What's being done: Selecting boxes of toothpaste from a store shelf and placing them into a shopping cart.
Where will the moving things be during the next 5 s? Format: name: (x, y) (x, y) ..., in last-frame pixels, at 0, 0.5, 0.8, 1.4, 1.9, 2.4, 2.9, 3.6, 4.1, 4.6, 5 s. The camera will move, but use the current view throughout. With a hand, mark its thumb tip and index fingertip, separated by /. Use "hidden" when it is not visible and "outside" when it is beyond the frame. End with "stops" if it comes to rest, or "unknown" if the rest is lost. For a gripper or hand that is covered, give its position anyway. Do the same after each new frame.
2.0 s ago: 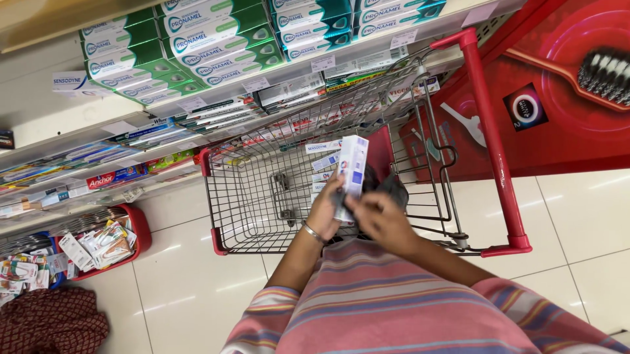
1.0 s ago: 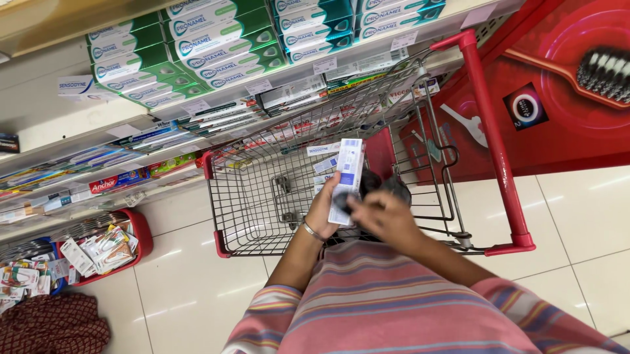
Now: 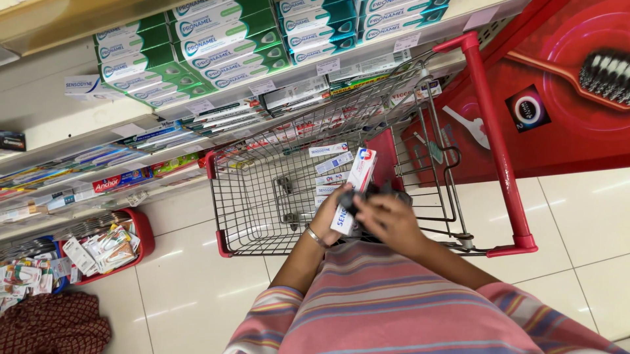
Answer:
white and red Sensodyne toothpaste box: (353, 191) (361, 195) (388, 200) (433, 207) (422, 168) outside outside outside outside hidden hidden
dark grey checked cloth: (376, 201) (387, 198) (432, 180) (461, 201) (431, 210) stops
left hand: (349, 185)/(363, 187) (347, 187)/(364, 193) (376, 184)/(401, 191) (430, 190)/(444, 201) (405, 189)/(418, 151) outside outside outside (401, 34)/outside (325, 234)/(315, 226) (327, 241)/(317, 231)
right hand: (363, 216)/(359, 196) (367, 215)/(364, 204) (439, 164)/(445, 160) (469, 205)/(471, 190) (428, 188)/(420, 149) outside outside outside (409, 7)/outside (359, 225)/(356, 222) (354, 237)/(351, 223)

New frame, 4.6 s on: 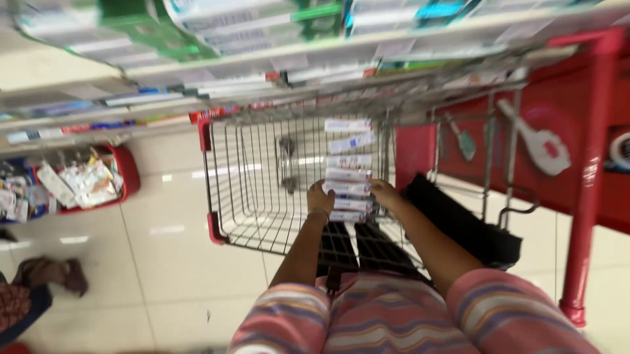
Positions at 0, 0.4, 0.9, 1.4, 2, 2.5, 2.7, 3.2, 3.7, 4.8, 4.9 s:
white and red Sensodyne toothpaste box: (348, 189) (345, 188) (349, 185) (409, 226) (411, 220) (393, 204) (392, 213) (399, 216) (395, 203) (391, 222) (394, 218)
dark grey checked cloth: (482, 239) (482, 239) (482, 239) (490, 235) (531, 232) (419, 231) (444, 225) (453, 216) (396, 247) (436, 210) (418, 217)
left hand: (332, 191)/(322, 180) (332, 197)/(322, 183) (321, 175)/(323, 176) (383, 208)/(412, 211) (391, 207)/(412, 203) (359, 175)/(389, 181) (367, 180)/(396, 187) (397, 212)/(407, 197) (382, 188)/(400, 198) (382, 200)/(400, 211) (380, 199)/(398, 209)
right hand: (369, 186)/(367, 181) (361, 197)/(361, 181) (378, 175)/(379, 176) (474, 205)/(467, 206) (498, 223)/(510, 195) (395, 222)/(395, 208) (414, 206)/(421, 193) (428, 196)/(443, 174) (388, 243)/(389, 228) (405, 219)/(411, 205) (397, 228)/(408, 215)

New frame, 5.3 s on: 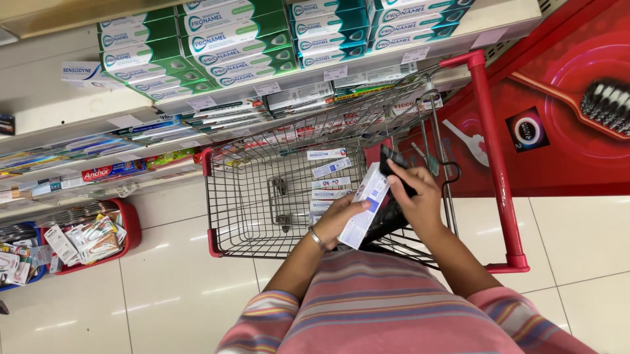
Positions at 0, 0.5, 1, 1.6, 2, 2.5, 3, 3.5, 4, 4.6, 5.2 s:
white and red Sensodyne toothpaste box: (365, 206) (360, 205) (373, 204) (423, 200) (412, 204) (426, 122) outside outside outside outside outside
dark grey checked cloth: (396, 167) (384, 167) (407, 190) (458, 183) (434, 213) (434, 213) hidden hidden hidden hidden hidden
left hand: (367, 203)/(375, 199) (350, 192)/(364, 203) (379, 205)/(382, 192) (429, 198)/(445, 194) (418, 206)/(420, 194) (402, 101)/(419, 95) outside outside outside outside outside
right hand: (389, 180)/(391, 162) (374, 197)/(372, 176) (412, 184)/(409, 173) (454, 206)/(455, 195) (458, 193)/(464, 166) (443, 135)/(447, 85) outside outside outside outside outside

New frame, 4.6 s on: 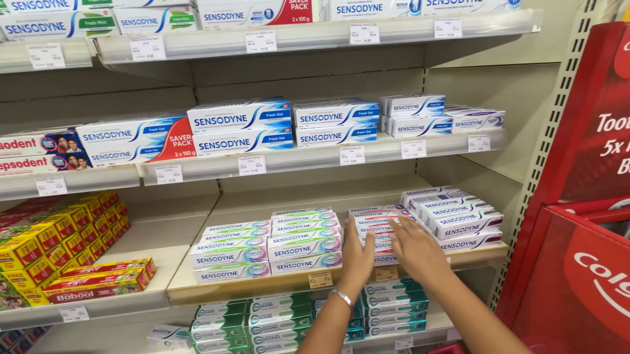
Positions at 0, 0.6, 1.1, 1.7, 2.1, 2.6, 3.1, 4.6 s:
left hand: (371, 232)/(352, 217) (355, 219)/(352, 219) (357, 219)/(348, 220) (356, 224)/(358, 224) (366, 227)/(361, 228) (368, 228)/(358, 229) (366, 228)/(357, 229) (372, 230)/(356, 227)
right hand: (396, 237)/(394, 218) (378, 237)/(381, 222) (379, 238)/(379, 224) (380, 240)/(383, 229) (377, 235)/(387, 218) (380, 228)/(382, 216) (373, 231)/(383, 215) (369, 232)/(377, 214)

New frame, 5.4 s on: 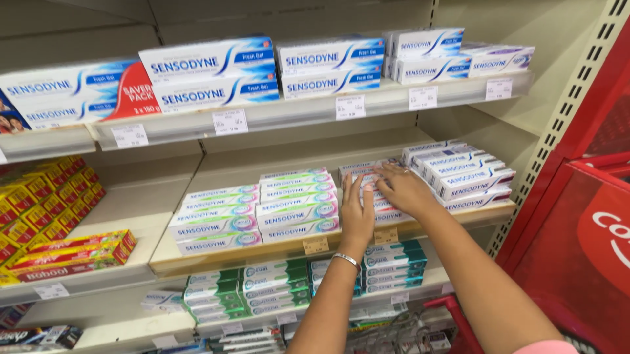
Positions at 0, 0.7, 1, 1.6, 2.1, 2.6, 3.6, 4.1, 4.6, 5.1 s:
left hand: (367, 189)/(361, 176) outside outside outside outside outside outside outside outside outside
right hand: (377, 184)/(376, 171) outside outside outside outside outside outside outside outside outside

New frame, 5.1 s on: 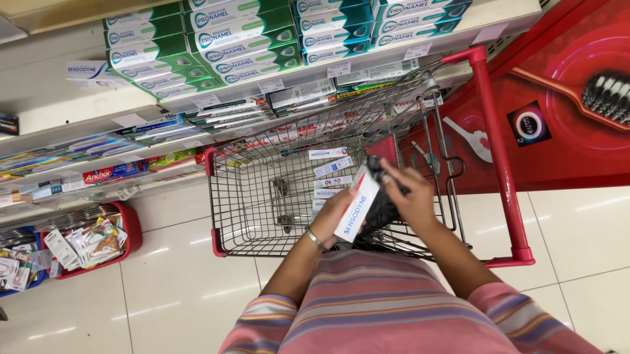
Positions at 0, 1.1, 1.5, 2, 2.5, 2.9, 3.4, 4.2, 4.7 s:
white and red Sensodyne toothpaste box: (358, 202) (365, 195) (364, 205) (359, 201) (357, 204) (349, 203) (392, 205) (410, 199) (416, 49)
dark grey checked cloth: (382, 179) (373, 173) (383, 169) (377, 167) (374, 162) (352, 194) (476, 180) (433, 196) (433, 196)
left hand: (352, 191)/(367, 195) (358, 192)/(366, 182) (354, 194)/(369, 193) (358, 194)/(367, 188) (347, 191)/(362, 192) (338, 190)/(354, 201) (390, 203)/(420, 197) (401, 189)/(416, 204) (372, 70)/(360, 35)
right hand: (386, 181)/(386, 161) (372, 186)/(372, 167) (377, 182)/(378, 164) (376, 177)/(376, 159) (372, 179)/(373, 158) (356, 201)/(352, 183) (487, 173)/(495, 167) (438, 199)/(454, 158) (455, 53)/(461, 25)

